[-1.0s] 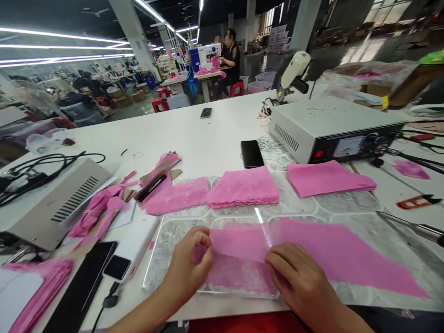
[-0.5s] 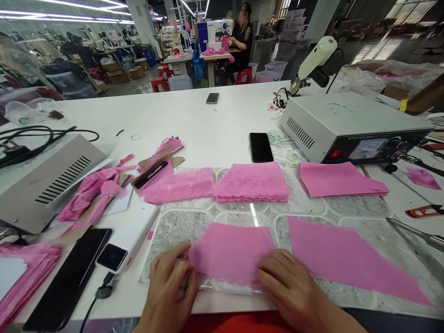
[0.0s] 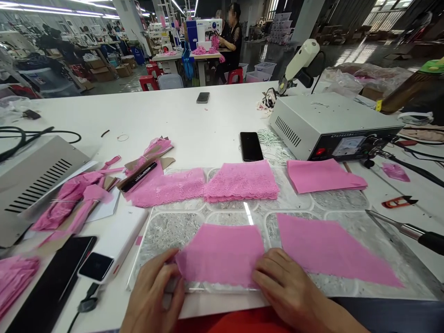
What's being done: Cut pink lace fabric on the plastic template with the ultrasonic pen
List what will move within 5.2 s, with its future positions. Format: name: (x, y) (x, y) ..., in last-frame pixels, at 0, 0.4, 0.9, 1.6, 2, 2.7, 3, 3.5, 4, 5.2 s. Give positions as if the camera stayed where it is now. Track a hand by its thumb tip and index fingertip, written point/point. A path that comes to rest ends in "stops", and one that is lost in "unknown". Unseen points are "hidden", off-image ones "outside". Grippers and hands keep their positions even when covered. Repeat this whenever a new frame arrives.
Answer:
black ultrasonic pen: (427, 239) (427, 239) (427, 239) (427, 239) (427, 239) (427, 239) (427, 239) outside hidden hidden
left hand: (178, 275)/(181, 273) (192, 262)/(206, 255) (317, 250)/(343, 254) (329, 254)/(371, 254) (326, 255)/(365, 251) (333, 258)/(365, 248) (345, 266)/(376, 255) (344, 265)/(375, 255) (345, 270)/(370, 254) (348, 273)/(375, 256)
right hand: (264, 274)/(253, 284) (307, 261)/(292, 256) (437, 279)/(424, 272) (430, 272)/(416, 269) (404, 258)/(395, 260) (424, 267)/(409, 263) (434, 278)/(424, 271) outside outside outside

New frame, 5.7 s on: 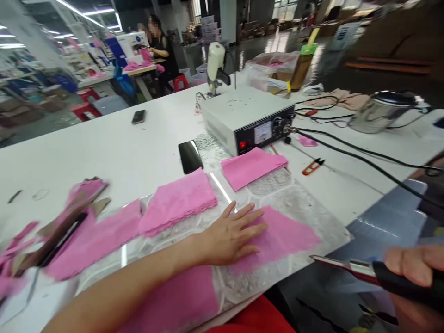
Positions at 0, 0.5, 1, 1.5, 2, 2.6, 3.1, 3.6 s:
black ultrasonic pen: (434, 280) (354, 287) (353, 292) (331, 290) (313, 289) (311, 291) (304, 302) (298, 313)
left hand: (260, 253)/(265, 228) (232, 270)/(233, 263) (236, 266)/(244, 252) (242, 256)/(250, 241) (243, 255)/(251, 239) (243, 256)/(249, 240) (217, 276)/(228, 265) (190, 315)/(206, 292)

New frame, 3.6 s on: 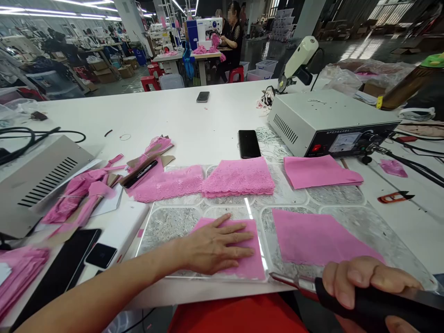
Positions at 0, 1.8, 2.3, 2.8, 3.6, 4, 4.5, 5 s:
black ultrasonic pen: (385, 308) hidden (257, 260) (289, 253) (272, 256) (206, 269) (188, 266) (183, 264)
left hand: (238, 266)/(253, 256) (212, 245)/(223, 237) (191, 250)/(197, 235) (205, 243)/(212, 236) (203, 239)/(212, 228) (186, 243)/(195, 231) (187, 247)/(196, 235) unknown

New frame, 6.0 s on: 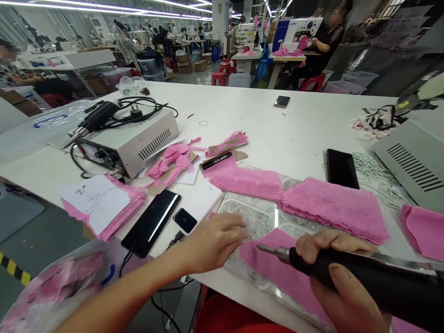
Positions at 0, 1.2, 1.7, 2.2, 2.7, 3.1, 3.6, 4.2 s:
black ultrasonic pen: (368, 279) (420, 258) (431, 260) outside outside outside outside outside
left hand: (243, 241)/(252, 239) (263, 267)/(280, 255) (261, 264)/(279, 254) (265, 260)/(281, 254) (267, 260)/(282, 253) (266, 259)/(280, 252) stops
right hand: (333, 259)/(338, 250) (351, 228)/(359, 222) (352, 226)/(362, 224) outside outside outside outside outside

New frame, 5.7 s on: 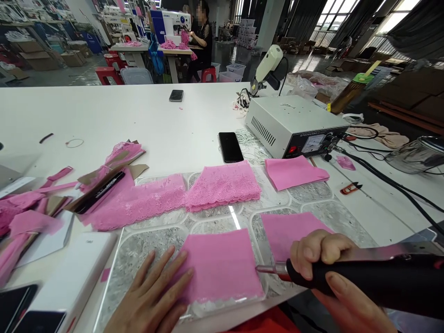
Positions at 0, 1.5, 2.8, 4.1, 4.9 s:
black ultrasonic pen: (368, 280) (294, 236) (216, 253) (175, 292) (176, 302)
left hand: (178, 293)/(193, 270) (172, 309)/(184, 285) outside/(167, 311) outside/(160, 329) outside/(160, 329)
right hand: (332, 269)/(330, 267) (266, 228)/(269, 223) (195, 246)/(200, 236) (158, 284)/(173, 274) (157, 296)/(158, 287)

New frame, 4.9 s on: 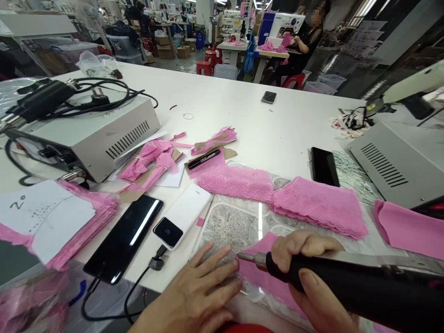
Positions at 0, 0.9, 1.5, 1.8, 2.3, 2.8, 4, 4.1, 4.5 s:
black ultrasonic pen: (350, 285) hidden outside outside outside outside hidden hidden hidden
left hand: (228, 307)/(243, 284) (415, 314)/(413, 304) (423, 324)/(410, 297) (421, 325)/(407, 297) (421, 325)/(405, 295) (421, 325)/(404, 294) (362, 293)/(381, 285) stops
right hand: (304, 264)/(312, 258) outside outside outside outside outside outside outside outside

